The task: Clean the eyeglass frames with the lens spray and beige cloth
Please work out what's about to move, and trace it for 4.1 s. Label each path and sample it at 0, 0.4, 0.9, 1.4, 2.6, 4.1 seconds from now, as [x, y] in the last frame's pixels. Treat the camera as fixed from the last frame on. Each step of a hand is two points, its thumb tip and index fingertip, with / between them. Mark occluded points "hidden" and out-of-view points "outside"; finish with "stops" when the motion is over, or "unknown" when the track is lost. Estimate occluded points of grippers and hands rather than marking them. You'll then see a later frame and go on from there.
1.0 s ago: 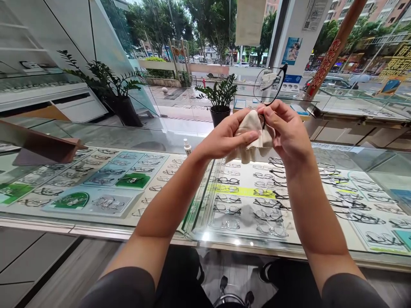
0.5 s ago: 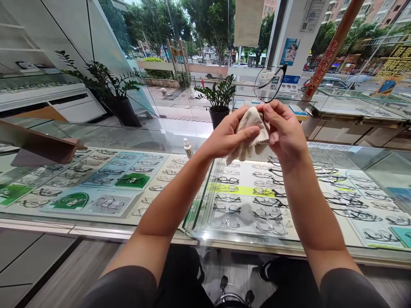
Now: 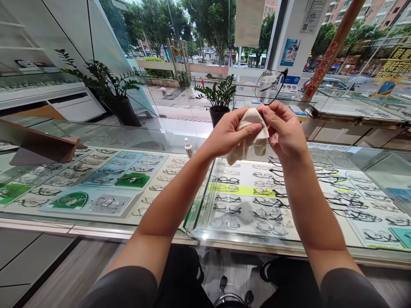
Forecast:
black half-rim eyeglasses: [265, 104] [267, 103] [265, 106] [264, 107] [251, 121] [249, 124]
beige cleaning cloth: [249, 134] [248, 133] [248, 133] [246, 137] [237, 126] [237, 127]
left hand: [266, 128]/[257, 124] [262, 117]/[256, 127] [265, 131]/[253, 125] [261, 125]/[253, 127] [254, 118]/[248, 116] [240, 100]/[242, 111]
right hand: [263, 109]/[263, 113] [263, 110]/[261, 111] [261, 111]/[262, 113] [262, 110]/[262, 114] [245, 125]/[248, 130] [244, 126]/[244, 133]

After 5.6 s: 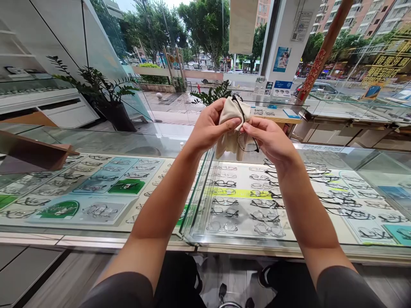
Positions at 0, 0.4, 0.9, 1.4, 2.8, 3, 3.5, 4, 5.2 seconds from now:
black half-rim eyeglasses: [243, 125] [243, 125] [246, 125] [245, 124] [257, 125] [255, 107] [249, 95] stops
beige cleaning cloth: [230, 128] [231, 129] [233, 129] [233, 129] [226, 125] [213, 117] [203, 110] [206, 111] [208, 111]
left hand: [242, 122]/[236, 114] [243, 123]/[237, 116] [248, 123]/[240, 116] [244, 122]/[237, 116] [252, 135]/[244, 104] [245, 121]/[226, 90] [238, 108]/[217, 82] [236, 106]/[215, 87] [235, 105]/[218, 89]
right hand: [242, 125]/[242, 132] [242, 125]/[242, 133] [244, 128]/[241, 133] [243, 127]/[243, 133] [261, 123]/[261, 133] [267, 119]/[273, 99] [260, 116]/[281, 91] [266, 108]/[280, 84] [268, 105]/[283, 84]

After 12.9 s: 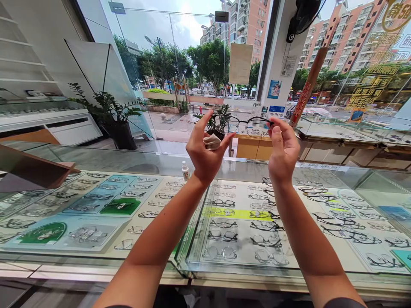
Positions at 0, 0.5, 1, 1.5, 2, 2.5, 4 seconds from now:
black half-rim eyeglasses: [243, 124] [249, 126] [248, 127] [245, 128] [246, 128] [248, 139] [329, 195]
beige cleaning cloth: [212, 142] [218, 146] [218, 144] [214, 144] [216, 143] [223, 143] [206, 147]
left hand: [232, 134]/[214, 112] [240, 139]/[221, 117] [239, 139]/[221, 115] [235, 139]/[214, 117] [238, 140]/[221, 119] [244, 148]/[235, 121] [237, 141]/[230, 118]
right hand: [274, 131]/[269, 117] [275, 127]/[270, 126] [272, 127]/[268, 129] [276, 129]/[271, 127] [277, 127]/[273, 127] [255, 143]/[255, 143] [329, 191]/[330, 191]

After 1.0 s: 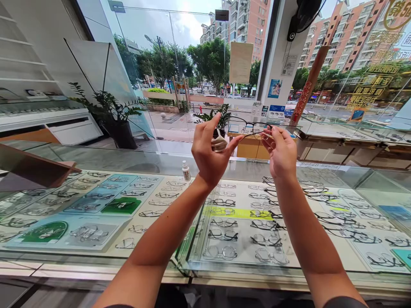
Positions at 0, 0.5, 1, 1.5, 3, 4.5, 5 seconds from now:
black half-rim eyeglasses: [249, 127] [246, 127] [246, 128] [249, 138] [330, 195] hidden hidden
beige cleaning cloth: [218, 144] [214, 143] [217, 143] [224, 143] [207, 147] [222, 148] [223, 147]
left hand: [240, 139]/[222, 114] [236, 138]/[215, 116] [238, 139]/[222, 118] [245, 148]/[236, 120] [238, 140]/[231, 117] [244, 156]/[242, 142] [243, 154]/[239, 145]
right hand: [273, 126]/[269, 128] [277, 128]/[272, 126] [279, 126]/[274, 126] [256, 143]/[255, 142] [330, 191]/[330, 191] [325, 190]/[324, 193] [328, 189]/[328, 195]

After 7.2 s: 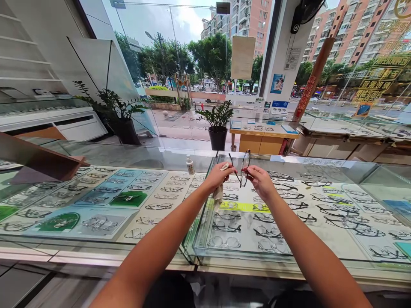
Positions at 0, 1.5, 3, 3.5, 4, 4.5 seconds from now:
beige cleaning cloth: [218, 190] [210, 185] [202, 182] stops
black round eyeglasses: [243, 169] [237, 172] [249, 168] [248, 169] [240, 175] [237, 179]
small white lens spray bottle: [190, 165] [190, 165] [193, 155] [227, 165] [226, 171] [223, 171]
left hand: [237, 169]/[233, 170] [228, 156]/[223, 162] [202, 155]/[197, 154] [234, 166]/[234, 162] [227, 158]/[225, 178] [231, 163]/[223, 176]
right hand: [248, 168]/[247, 171] [240, 174]/[240, 177] [248, 168]/[250, 171] [247, 168]/[249, 171] [238, 175]/[241, 179] [235, 178]/[237, 182]

